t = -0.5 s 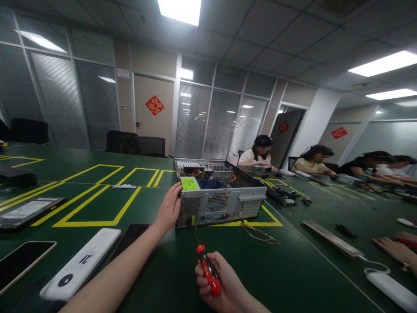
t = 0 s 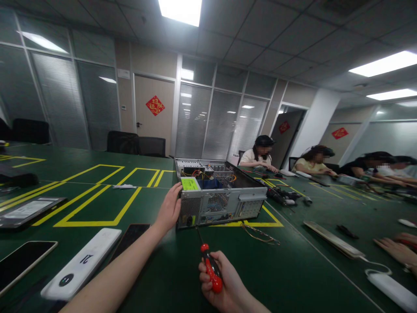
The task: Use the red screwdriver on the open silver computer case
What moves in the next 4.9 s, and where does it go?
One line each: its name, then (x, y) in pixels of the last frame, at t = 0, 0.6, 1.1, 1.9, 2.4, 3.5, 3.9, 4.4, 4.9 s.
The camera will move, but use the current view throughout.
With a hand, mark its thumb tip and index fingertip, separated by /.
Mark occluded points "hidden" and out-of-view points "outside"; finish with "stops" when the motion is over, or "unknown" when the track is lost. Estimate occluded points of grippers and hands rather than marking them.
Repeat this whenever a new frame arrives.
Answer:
right hand: (208, 251)/(206, 261) (209, 251)/(207, 261) (209, 252)/(206, 262) (209, 252)/(205, 262) (207, 251)/(202, 260) (218, 277)/(206, 259) (216, 254)/(208, 260) (215, 272)/(207, 262) (215, 274)/(206, 264)

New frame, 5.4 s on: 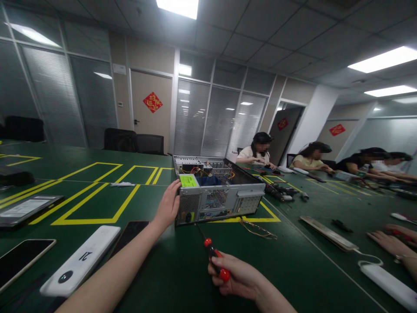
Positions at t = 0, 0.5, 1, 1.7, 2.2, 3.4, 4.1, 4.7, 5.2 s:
red and black screwdriver: (212, 251) (209, 255) (204, 244) (198, 237) (195, 237) (189, 233) (188, 236) (194, 234) (190, 235)
right hand: (212, 257)/(211, 257) (211, 257)/(205, 257) (208, 251)/(195, 243) (201, 243)/(191, 239) (199, 240)/(189, 245) (202, 258)/(184, 237) (199, 263)/(181, 245) (197, 250)/(189, 247) (196, 248)/(187, 247)

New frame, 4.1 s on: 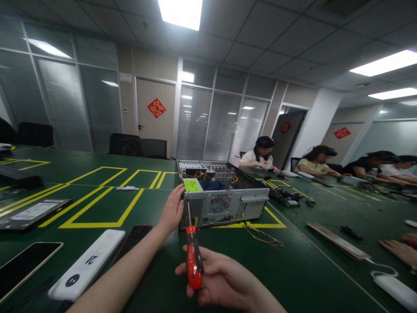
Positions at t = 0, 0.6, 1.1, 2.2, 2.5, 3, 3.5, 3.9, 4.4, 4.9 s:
red and black screwdriver: (192, 242) (199, 240) (194, 240) (215, 262) (215, 262) (215, 262) (214, 264) (213, 261) (216, 258) (217, 259)
right hand: (204, 270)/(185, 250) (202, 256)/(193, 253) (201, 254)/(192, 253) (218, 265)/(213, 274) (218, 265)/(213, 274) (219, 265)/(214, 273) (214, 266)/(212, 272) (217, 261)/(210, 266) (216, 256)/(214, 265) (219, 252)/(215, 264)

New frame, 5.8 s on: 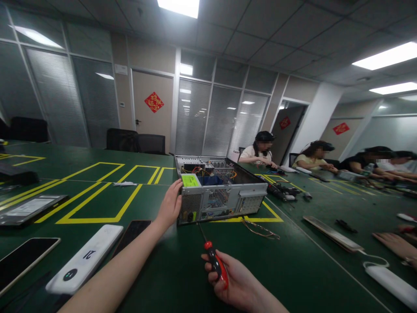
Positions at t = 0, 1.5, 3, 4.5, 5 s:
red and black screwdriver: (212, 255) (213, 254) (206, 233) stops
right hand: (214, 248)/(206, 255) (215, 250)/(208, 256) (208, 230)/(204, 238) (208, 229)/(198, 237) (208, 228)/(201, 237)

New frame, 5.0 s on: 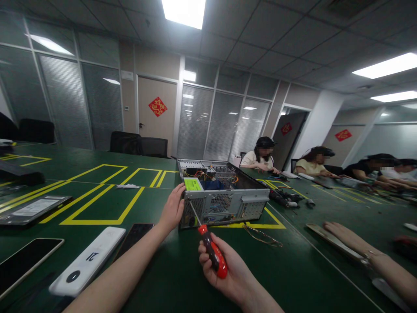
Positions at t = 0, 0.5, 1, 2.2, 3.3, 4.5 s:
right hand: (210, 234)/(203, 242) (208, 236)/(205, 245) (209, 236)/(204, 245) (212, 231)/(203, 241) (211, 234)/(205, 242) (220, 249)/(203, 231)

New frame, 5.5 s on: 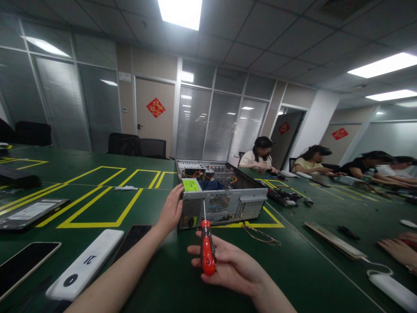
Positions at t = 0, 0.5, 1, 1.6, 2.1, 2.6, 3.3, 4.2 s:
red and black screwdriver: (207, 234) (214, 236) (206, 233) (208, 236) (215, 234) (213, 236) (192, 267) (192, 261)
right hand: (216, 257)/(199, 234) (216, 240)/(208, 236) (215, 252)/(202, 232) (216, 247)/(201, 235) (218, 235)/(209, 239) (216, 240)/(208, 242) (188, 279)/(188, 276) (188, 271)/(189, 267)

